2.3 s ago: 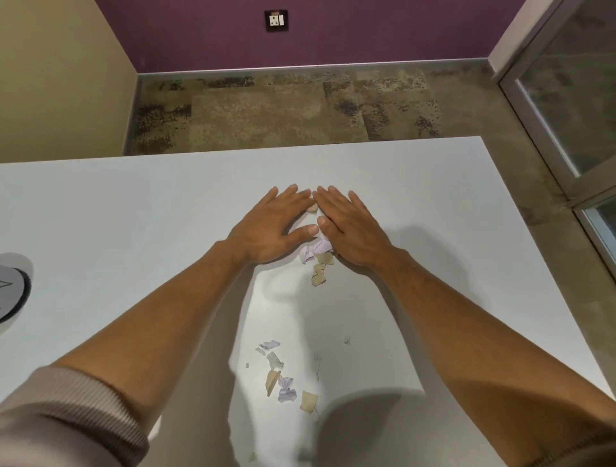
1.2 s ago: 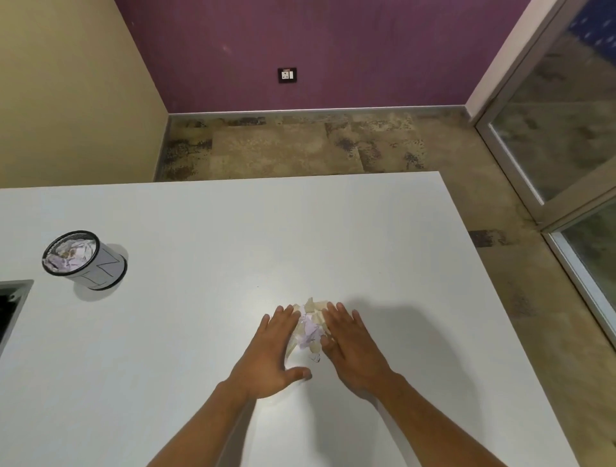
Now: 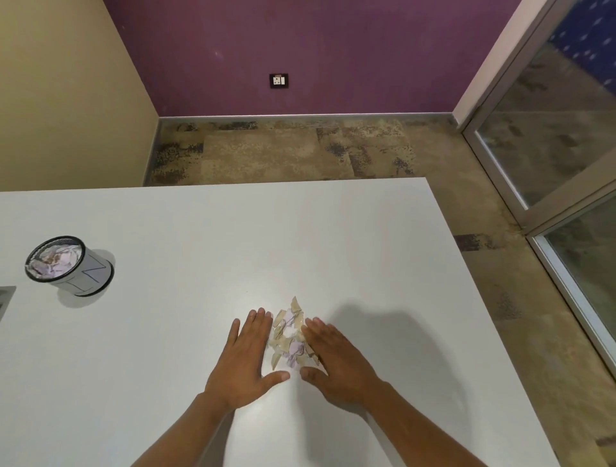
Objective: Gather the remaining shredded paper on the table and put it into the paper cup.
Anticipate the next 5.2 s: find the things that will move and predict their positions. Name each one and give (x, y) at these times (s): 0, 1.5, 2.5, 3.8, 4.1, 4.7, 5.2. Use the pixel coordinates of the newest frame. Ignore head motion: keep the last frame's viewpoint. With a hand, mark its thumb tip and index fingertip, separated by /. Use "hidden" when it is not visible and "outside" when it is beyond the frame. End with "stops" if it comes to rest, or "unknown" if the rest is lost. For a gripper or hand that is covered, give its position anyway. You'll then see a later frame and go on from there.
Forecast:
bunch of shredded paper: (290, 339) (227, 342) (66, 255) (62, 255) hidden hidden hidden
bunch of shredded paper: hidden (272, 339) (165, 328) (143, 324) (114, 312) (53, 244) (49, 248)
left hand: (291, 370)/(268, 314) (228, 346)/(236, 341) (62, 260)/(60, 256) (45, 254)/(59, 253) (58, 328)/(70, 321) (116, 363)/(113, 342) (118, 364)/(111, 341)
right hand: (302, 363)/(306, 323) (267, 341)/(265, 336) (161, 329)/(161, 324) (140, 326)/(135, 322) (111, 310)/(107, 306) (54, 245)/(48, 241) (59, 247)/(40, 240)

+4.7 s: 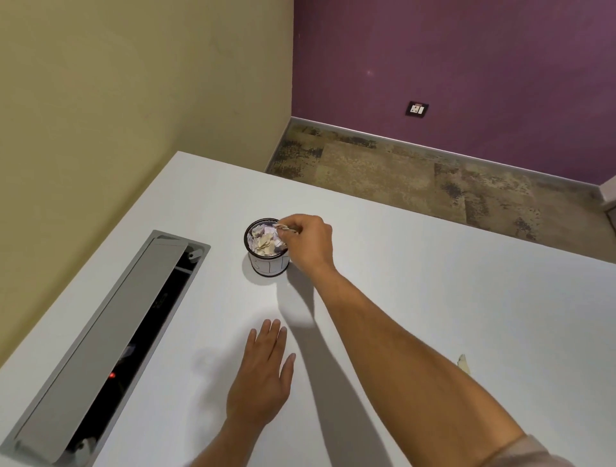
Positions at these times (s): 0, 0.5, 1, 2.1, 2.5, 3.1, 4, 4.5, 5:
bunch of shredded paper: (283, 228) (274, 230) (261, 238) hidden hidden hidden hidden hidden hidden
beige and white paper scraps: (465, 400) (465, 400) (465, 400) (465, 400) (460, 392) (469, 463) outside hidden hidden
left hand: (291, 356)/(282, 330) (291, 357)/(282, 329) (291, 356)/(283, 330) (411, 427)/(394, 374) (463, 432)/(442, 379) outside/(437, 424) outside/(485, 460) outside outside
right hand: (284, 230)/(279, 225) (284, 232)/(269, 221) (272, 246)/(268, 241) (488, 396)/(491, 367) (466, 404)/(454, 371) outside/(541, 454) outside outside outside

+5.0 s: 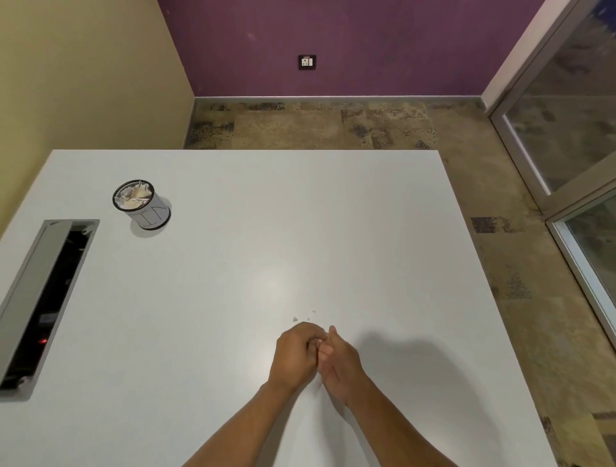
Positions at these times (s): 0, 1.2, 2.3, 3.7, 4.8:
beige and white paper scraps: hidden (366, 353) (361, 373) (360, 399) (379, 401)
left hand: (311, 343)/(327, 343) (331, 332)/(320, 302) (302, 383)/(301, 386) (349, 391)/(357, 383) (319, 377)/(322, 375)
right hand: (328, 330)/(305, 336) (371, 338)/(352, 343) (366, 358)/(347, 363) (359, 377)/(346, 383) (378, 382)/(359, 388)

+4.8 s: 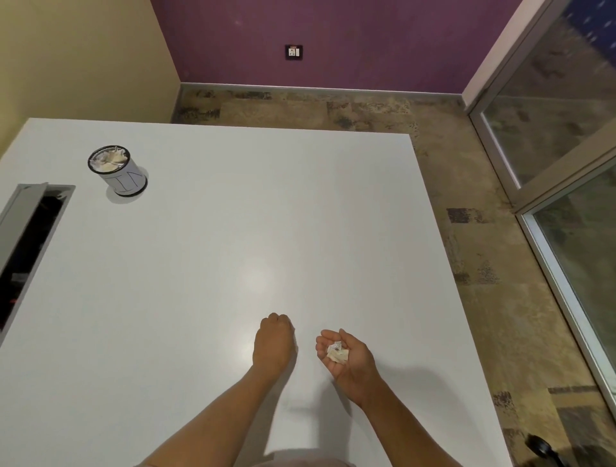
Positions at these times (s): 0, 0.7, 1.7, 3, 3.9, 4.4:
beige and white paper scraps: (338, 352) (287, 347) (197, 257) (114, 160) stops
left hand: (284, 330)/(287, 330) (273, 341)/(277, 345) (124, 266)/(129, 254) (152, 267)/(147, 248) (153, 268)/(147, 248) (122, 224)/(109, 214)
right hand: (336, 332)/(319, 337) (274, 329)/(261, 332) (174, 234)/(159, 235) (87, 125)/(75, 135) (129, 210)/(135, 199) (116, 196)/(152, 163)

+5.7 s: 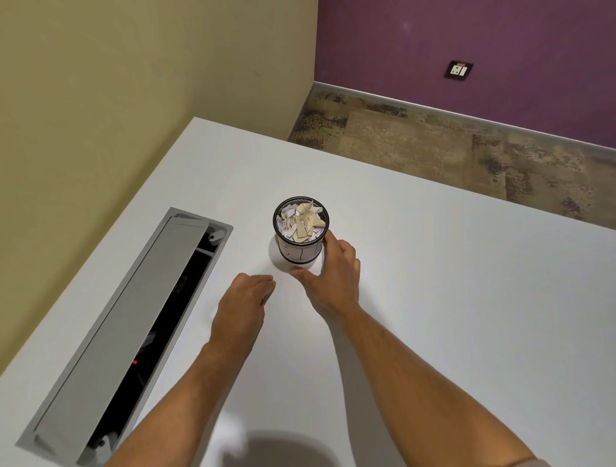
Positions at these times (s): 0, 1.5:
left hand: (266, 293)/(272, 287) (288, 191)/(292, 173)

